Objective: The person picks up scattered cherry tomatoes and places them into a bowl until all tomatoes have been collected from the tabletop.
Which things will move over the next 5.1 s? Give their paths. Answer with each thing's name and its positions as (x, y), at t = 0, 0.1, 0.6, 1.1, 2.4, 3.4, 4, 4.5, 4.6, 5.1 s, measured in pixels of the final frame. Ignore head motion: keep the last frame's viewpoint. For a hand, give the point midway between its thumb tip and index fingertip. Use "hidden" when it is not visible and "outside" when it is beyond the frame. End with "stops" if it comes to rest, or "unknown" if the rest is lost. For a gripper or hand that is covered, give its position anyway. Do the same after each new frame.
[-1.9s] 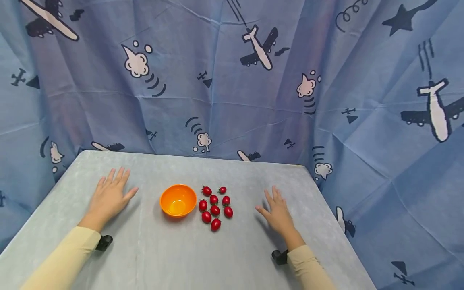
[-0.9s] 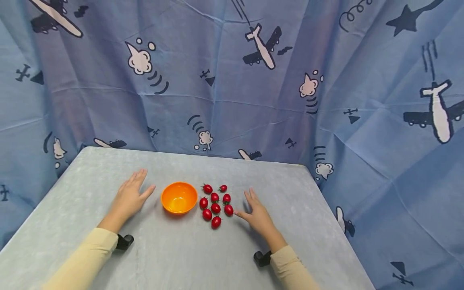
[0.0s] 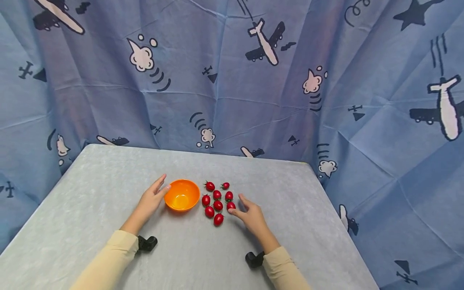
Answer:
red cherry tomato: (231, 207) (231, 207) (231, 207) (230, 205) (232, 205) (226, 197) (217, 193) (208, 190) (205, 189) (197, 189)
right hand: (242, 201) (241, 201) (239, 202) (238, 202) (239, 202) (232, 195) (224, 190) (215, 187) (212, 187) (204, 187)

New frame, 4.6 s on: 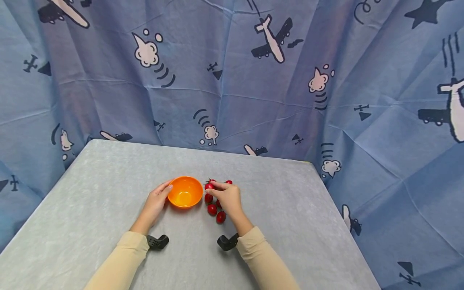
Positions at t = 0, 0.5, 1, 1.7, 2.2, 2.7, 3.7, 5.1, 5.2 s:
red cherry tomato: (209, 187) (201, 187) (191, 189) (183, 190) (179, 192) (178, 194) (183, 201) stops
right hand: (216, 185) (208, 185) (197, 187) (191, 189) (186, 190) (185, 192) (217, 192) (232, 209) (233, 210)

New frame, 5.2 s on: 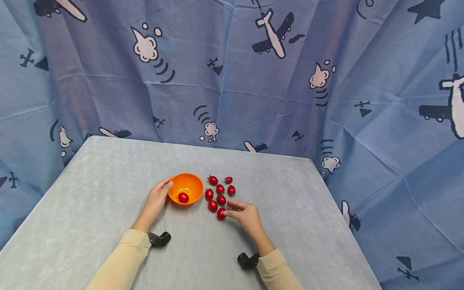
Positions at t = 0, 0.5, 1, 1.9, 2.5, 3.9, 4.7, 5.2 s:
red cherry tomato: (221, 213) (221, 213) (221, 213) (221, 212) (221, 213) (220, 197) (208, 188) (200, 184)
right hand: (233, 207) (231, 209) (228, 210) (228, 211) (227, 212) (226, 197) (215, 185) (206, 182)

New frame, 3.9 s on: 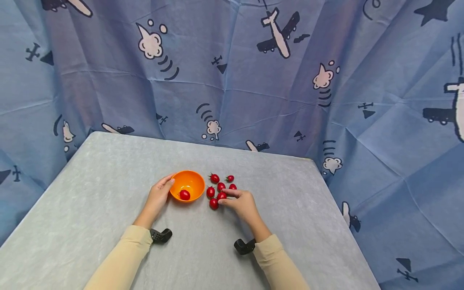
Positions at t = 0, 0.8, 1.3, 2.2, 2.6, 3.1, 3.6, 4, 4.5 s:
red cherry tomato: (222, 196) (210, 186) (202, 182) (189, 181) (186, 181) (182, 183) (181, 184) (179, 186) (181, 189)
right hand: (228, 195) (217, 183) (209, 180) (195, 179) (192, 178) (189, 181) stops

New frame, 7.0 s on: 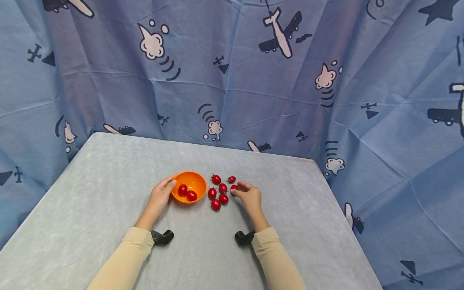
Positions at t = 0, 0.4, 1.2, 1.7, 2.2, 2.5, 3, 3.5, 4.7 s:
red cherry tomato: (234, 189) (234, 189) (235, 189) (235, 186) (231, 182) (227, 181) (220, 179) (214, 177) (195, 176)
right hand: (242, 185) (241, 186) (240, 187) (242, 185) (237, 181) (233, 179) (227, 178) (221, 176) (202, 176)

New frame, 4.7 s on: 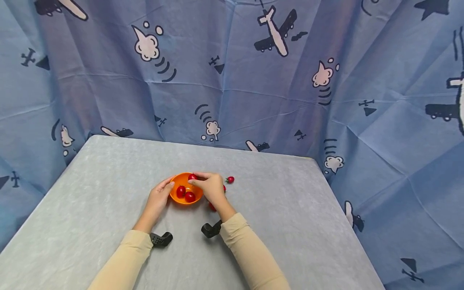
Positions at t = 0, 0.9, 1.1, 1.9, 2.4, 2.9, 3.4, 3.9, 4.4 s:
red cherry tomato: (192, 177) (187, 180) (187, 179) (185, 182) (186, 182) (185, 183) (188, 186) stops
right hand: (199, 176) (194, 178) (193, 178) (191, 180) (191, 181) (191, 181) (197, 179) (214, 177) (231, 174)

